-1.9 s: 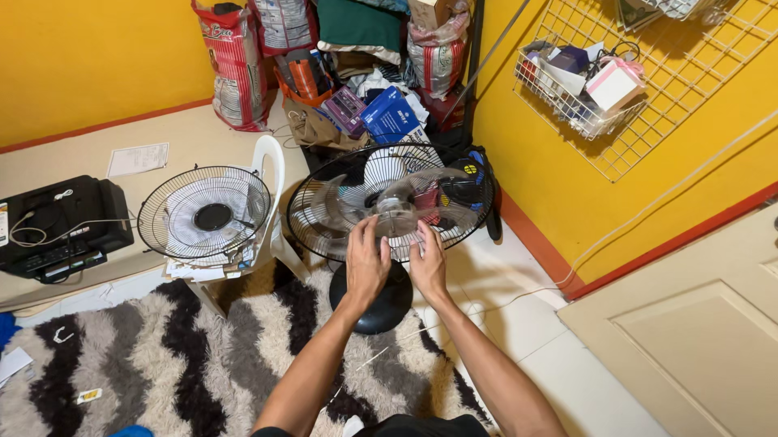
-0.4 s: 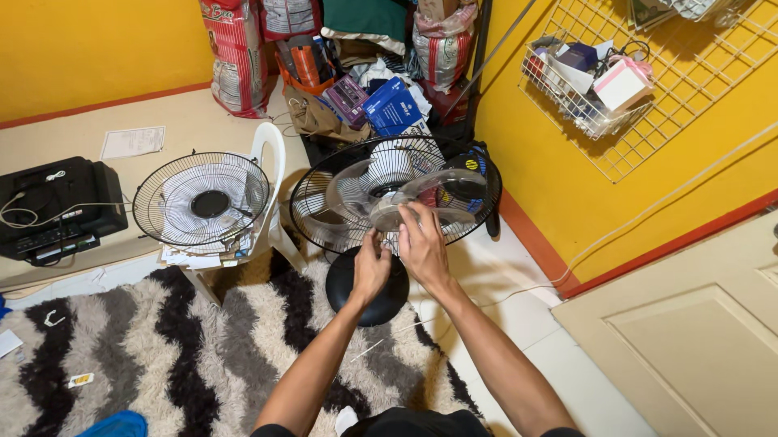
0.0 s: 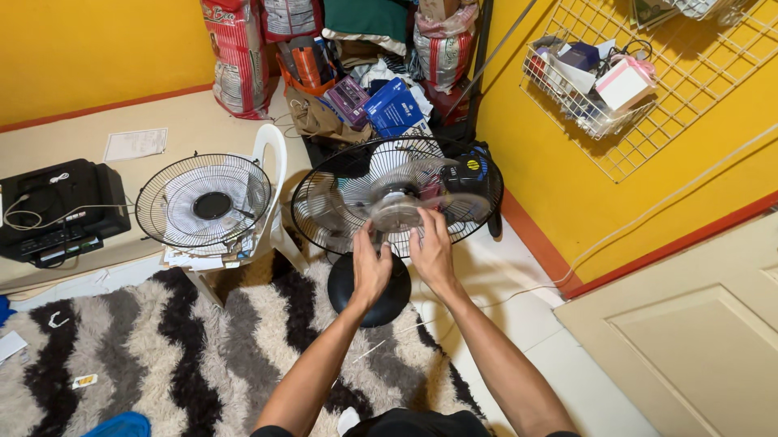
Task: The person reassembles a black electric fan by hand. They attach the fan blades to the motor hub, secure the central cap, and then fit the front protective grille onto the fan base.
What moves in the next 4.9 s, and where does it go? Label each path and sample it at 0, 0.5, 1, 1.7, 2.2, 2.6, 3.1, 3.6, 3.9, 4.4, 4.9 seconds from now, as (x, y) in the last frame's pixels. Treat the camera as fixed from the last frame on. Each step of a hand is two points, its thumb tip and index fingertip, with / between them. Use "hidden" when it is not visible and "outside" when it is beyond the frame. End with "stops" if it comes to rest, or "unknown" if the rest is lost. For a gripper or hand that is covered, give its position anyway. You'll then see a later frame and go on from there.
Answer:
left hand: (384, 245)/(369, 220) (389, 234)/(381, 207) (376, 238)/(370, 219) (380, 236)/(367, 216) (354, 190)/(337, 165) (364, 151)/(364, 136) (361, 157)/(360, 144) (357, 158)/(360, 145) (357, 158)/(359, 145) (359, 161)/(357, 147) (311, 218)/(314, 169)
right hand: (415, 230)/(421, 207) (417, 240)/(426, 219) (417, 233)/(417, 218) (405, 235)/(426, 210) (405, 237)/(419, 228) (378, 230)/(424, 210) (373, 228)/(418, 210) (375, 225)/(419, 209) (375, 225)/(423, 211) (375, 229)/(420, 209) (375, 235)/(412, 205)

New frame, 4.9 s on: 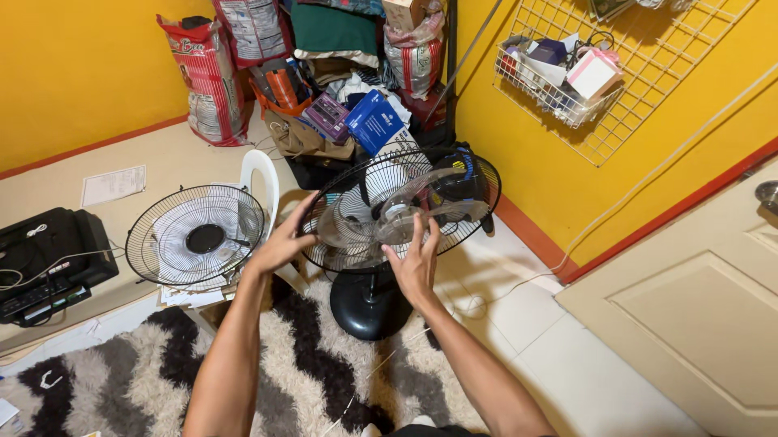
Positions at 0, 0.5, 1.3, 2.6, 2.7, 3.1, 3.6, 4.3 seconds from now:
left hand: (320, 240)/(317, 191) (312, 240)/(317, 201) (312, 245)/(318, 205) (432, 232)/(374, 235) (433, 230)/(376, 234) (435, 224)/(382, 225) stops
right hand: (385, 248)/(419, 214) (383, 241)/(422, 205) (384, 243)/(421, 208) (457, 148)/(447, 145) (443, 161)/(430, 156) (415, 178)/(389, 161) (408, 181)/(386, 158) (427, 151)/(413, 132)

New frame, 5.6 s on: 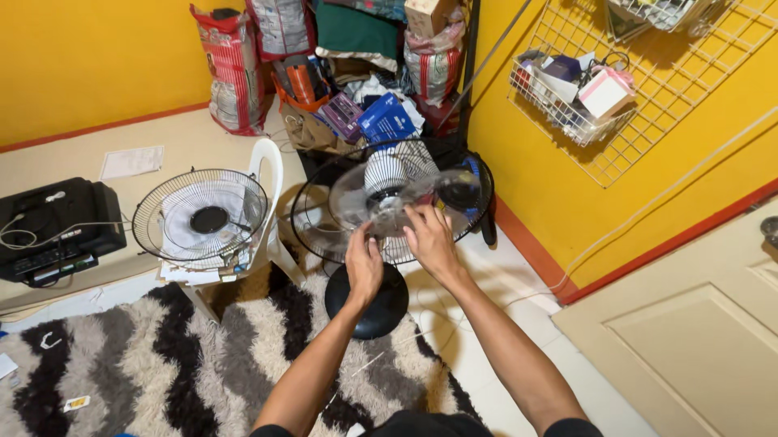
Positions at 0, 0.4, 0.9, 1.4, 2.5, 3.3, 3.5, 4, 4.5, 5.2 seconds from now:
left hand: (370, 239)/(369, 222) (378, 236)/(378, 217) (367, 251)/(367, 240) (374, 247)/(364, 234) (377, 244)/(362, 223) (387, 235)/(385, 213) (386, 234)/(381, 212) (376, 240)/(365, 218) (379, 238)/(377, 220) (377, 235)/(376, 214)
right hand: (405, 230)/(407, 207) (414, 239)/(420, 216) (407, 257)/(409, 241) (405, 238)/(410, 213) (407, 244)/(418, 216) (408, 251)/(418, 232) (407, 250)/(418, 230) (408, 242)/(420, 220) (407, 251)/(414, 238) (401, 248)/(414, 231)

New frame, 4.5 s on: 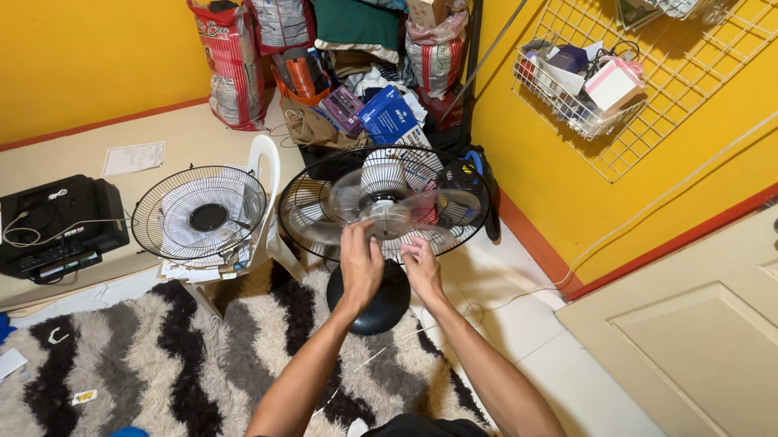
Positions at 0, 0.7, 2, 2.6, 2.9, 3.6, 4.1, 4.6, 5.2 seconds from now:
left hand: (372, 240)/(370, 222) (371, 237)/(369, 216) (361, 243)/(360, 220) (360, 242)/(356, 222) (357, 249)/(352, 227) (292, 286)/(289, 276) (174, 302)/(174, 292) (154, 265)/(154, 258) (160, 226)/(165, 221)
right hand: (404, 251)/(411, 237) (398, 248)/(411, 230) (398, 256)/(414, 231) (395, 258)/(410, 230) (388, 258)/(403, 225) (339, 288)/(332, 281) (231, 292)/(224, 287) (215, 251)/(216, 235) (233, 239)/(228, 231)

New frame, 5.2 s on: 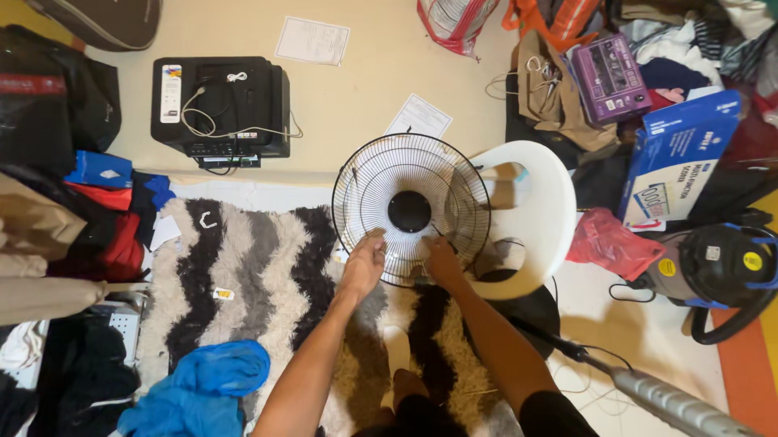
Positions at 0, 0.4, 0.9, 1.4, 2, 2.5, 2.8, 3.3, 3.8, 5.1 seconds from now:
small translucent blade cap: hidden hidden (425, 275) outside outside outside outside outside outside outside
left hand: (378, 252)/(382, 240) (390, 236)/(393, 224) (403, 283)/(409, 264) outside outside outside outside outside outside outside
right hand: (429, 257)/(425, 240) (427, 244)/(426, 232) (423, 285)/(432, 265) outside outside outside outside outside outside outside

